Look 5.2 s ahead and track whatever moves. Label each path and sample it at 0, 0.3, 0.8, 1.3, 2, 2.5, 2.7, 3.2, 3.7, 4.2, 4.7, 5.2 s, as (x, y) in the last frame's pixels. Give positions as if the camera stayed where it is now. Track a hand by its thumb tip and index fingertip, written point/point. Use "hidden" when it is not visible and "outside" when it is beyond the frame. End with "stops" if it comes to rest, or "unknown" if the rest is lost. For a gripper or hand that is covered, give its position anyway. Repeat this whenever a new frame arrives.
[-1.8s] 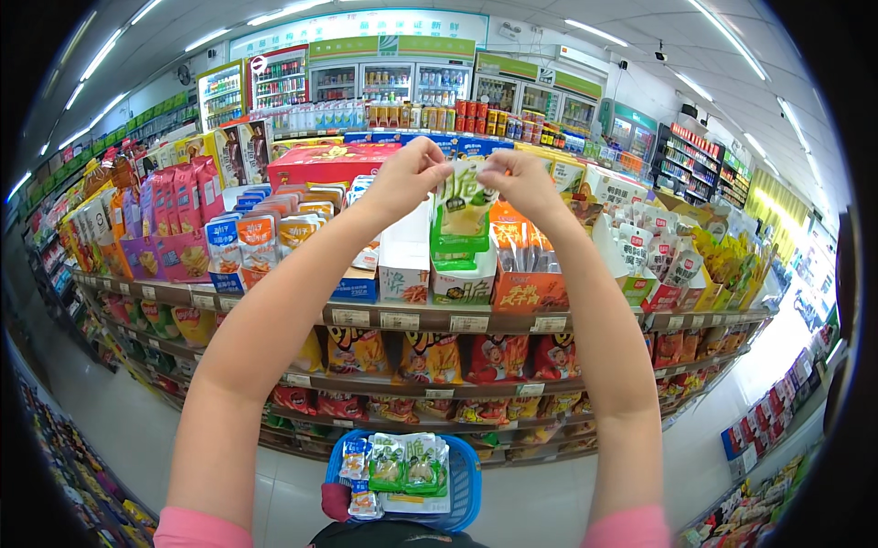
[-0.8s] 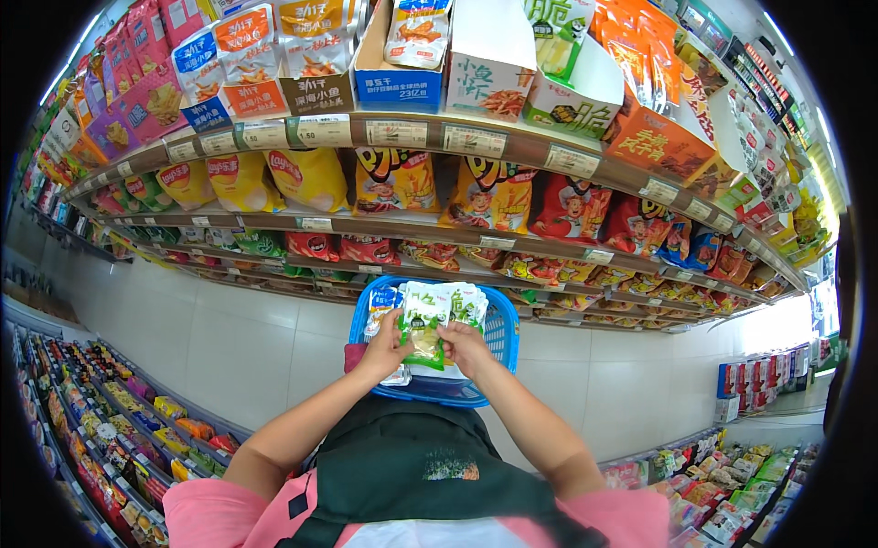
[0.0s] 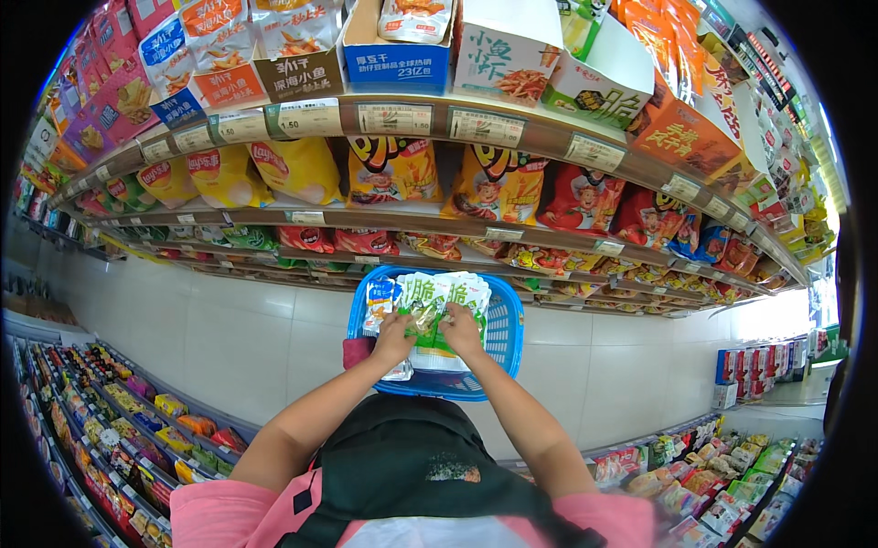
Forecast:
green and white snack pouch: (582, 21) (582, 21) outside (566, 9) (650, 16) (470, 306) (455, 319) (458, 312) (468, 324) stops
green and white snack pouch: hidden hidden hidden hidden hidden hidden hidden hidden (572, 67) (567, 61) (561, 54) (575, 27)
left hand: (413, 339)/(410, 319) (438, 340)/(442, 319) (593, 2)/outside outside unknown
right hand: (441, 324)/(447, 307) (450, 316)/(446, 306) outside outside (675, 48)/(655, 64) (490, 308)/(486, 317) (471, 324)/(466, 333) (471, 313)/(475, 312) (517, 267)/(521, 248) (572, 83)/(563, 55) (566, 82)/(567, 81) (587, 105)/(585, 91)

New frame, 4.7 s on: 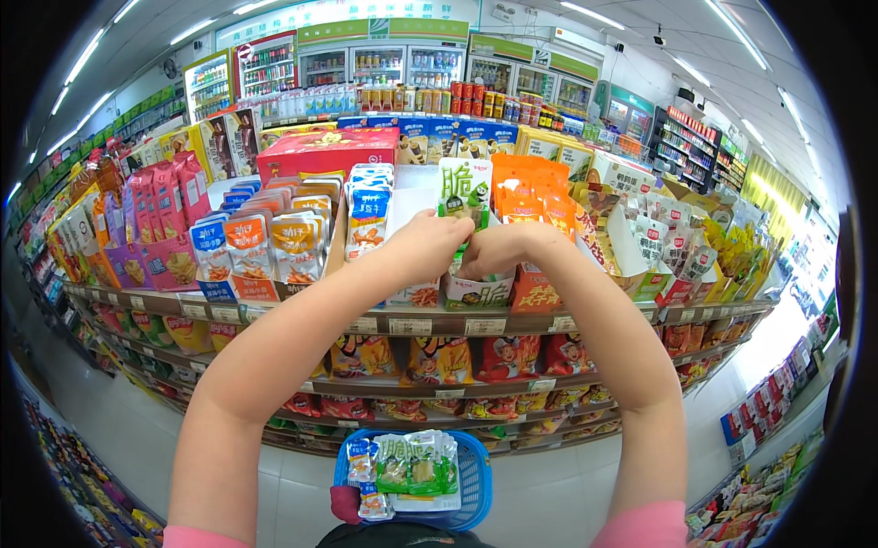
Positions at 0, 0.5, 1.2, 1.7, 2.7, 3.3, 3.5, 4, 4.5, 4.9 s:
green and white snack pouch: (462, 255) (467, 233) (473, 220) (478, 227) (470, 222) (426, 382) (398, 453) (403, 465) (402, 474) (403, 477)
left hand: (447, 255)/(458, 241) (450, 255)/(458, 245) (457, 232)/(445, 167) (458, 232)/(436, 168) (472, 205)/(460, 166) (389, 409)/(388, 403) (382, 466)/(376, 455) (388, 477)/(380, 461) (391, 481)/(383, 466) (392, 485)/(384, 468)
right hand: (462, 279)/(470, 273) (476, 293)/(477, 281) (473, 193)/(478, 179) (483, 184)/(486, 175) (475, 175)/(478, 168) (440, 413)/(449, 403) (413, 461)/(417, 460) (424, 471)/(424, 453) (436, 466)/(440, 442) (429, 474)/(439, 446)

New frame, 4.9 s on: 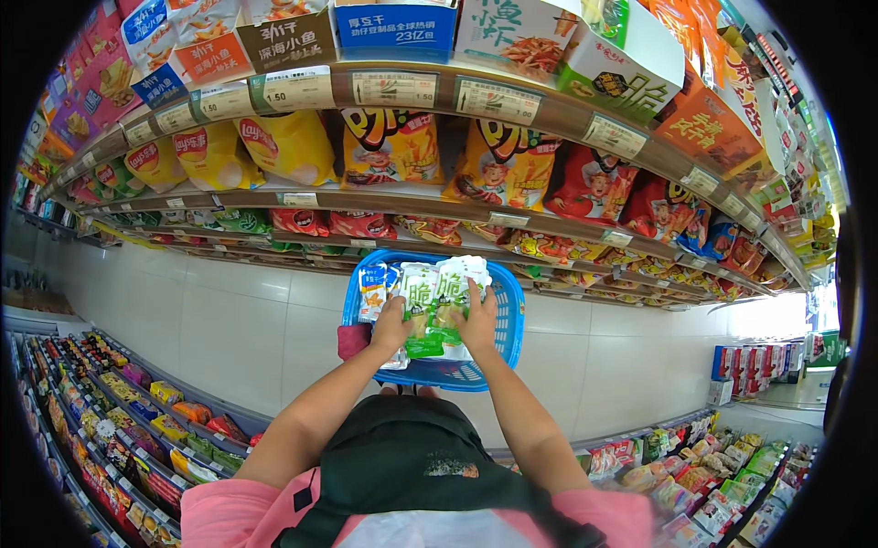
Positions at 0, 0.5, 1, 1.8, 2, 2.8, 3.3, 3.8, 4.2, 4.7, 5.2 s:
green and white snack pouch: (608, 16) (608, 16) outside hidden (677, 4) (433, 342) (433, 340) (442, 356) stops
green and white snack pouch: hidden hidden hidden hidden hidden hidden hidden outside outside outside (552, 236)
left hand: (409, 323)/(403, 301) (426, 332)/(434, 301) outside unknown
right hand: (454, 315)/(471, 280) (513, 289)/(526, 259) outside unknown

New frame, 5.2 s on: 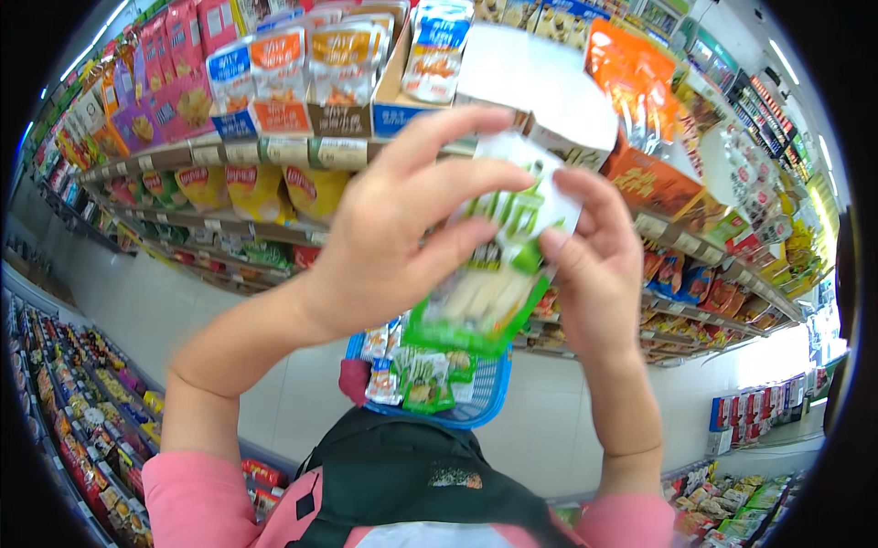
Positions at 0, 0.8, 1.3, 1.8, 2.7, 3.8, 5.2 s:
green and white snack pouch: (491, 253) (432, 386) (428, 385) (439, 386) stops
small blue and white snack packet: (435, 62) (435, 62) (435, 62) (435, 62) (432, 39) (387, 336) (380, 330)
small blue and white snack packet: hidden hidden hidden hidden hidden (487, 59) (441, 71)
left hand: (475, 220)/(501, 169) (419, 393)/(418, 382) (408, 391)/(405, 373) (379, 309)/(389, 289) (426, 8)/outside (378, 323)/(378, 311) (424, 26)/(428, 10)
right hand: (548, 234)/(556, 176) (445, 380)/(453, 370) (450, 387)/(458, 369) (456, 290)/(457, 266) (455, 6)/(462, 8) (402, 319)/(402, 313) (463, 25)/(469, 16)

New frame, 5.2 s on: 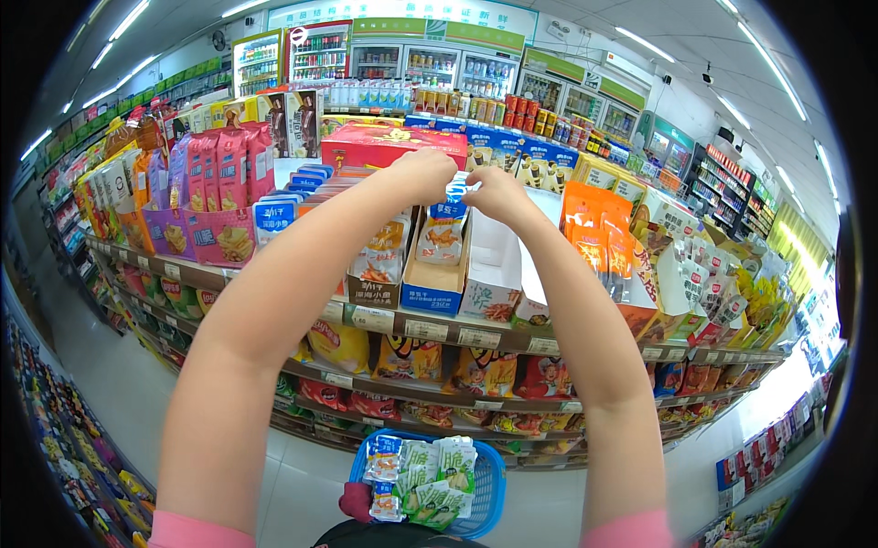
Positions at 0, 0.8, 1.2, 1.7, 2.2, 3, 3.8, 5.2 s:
small blue and white snack packet: (442, 230) (456, 173) (414, 354) (387, 498) (385, 502) (387, 496) (387, 496) hidden
small blue and white snack packet: hidden (445, 230) (445, 230) (445, 230) (445, 230) (445, 230) (443, 222) (386, 501)
left hand: (437, 201)/(440, 183) (447, 161)/(448, 140) (387, 349)/(394, 310) (376, 485)/(372, 476) (373, 490)/(372, 484) (415, 404)/(425, 385) (429, 207)/(431, 182) (381, 484)/(375, 480)
right hand: (467, 200)/(471, 189) (471, 170)/(487, 157) (430, 361)/(444, 339) (395, 487)/(401, 475) (395, 498)/(397, 485) (430, 400)/(430, 394) (464, 202)/(463, 188) (395, 490)/(399, 479)

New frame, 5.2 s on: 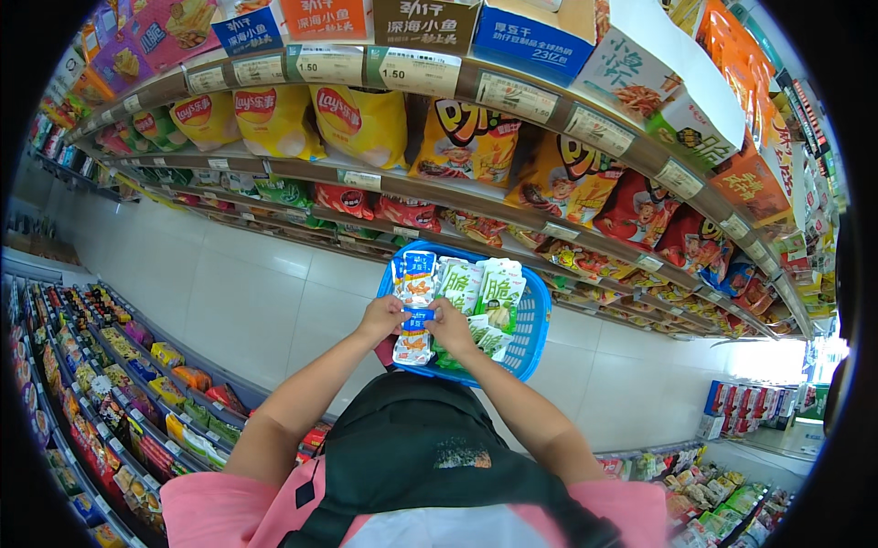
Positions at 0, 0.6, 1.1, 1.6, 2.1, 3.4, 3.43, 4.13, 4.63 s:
small blue and white snack packet: hidden hidden outside outside outside (425, 279) (424, 281) stops
left hand: (410, 314)/(403, 309) (403, 319)/(398, 312) (425, 295)/(437, 286) outside outside (416, 273)/(416, 266) (416, 274)/(416, 268) (420, 286)/(420, 272) (528, 197)/(534, 155)
right hand: (426, 323)/(431, 309) (421, 340)/(424, 322) (436, 308)/(437, 302) outside outside (442, 261)/(447, 255) (440, 263)/(445, 257) (440, 282)/(438, 273) (565, 178)/(558, 166)

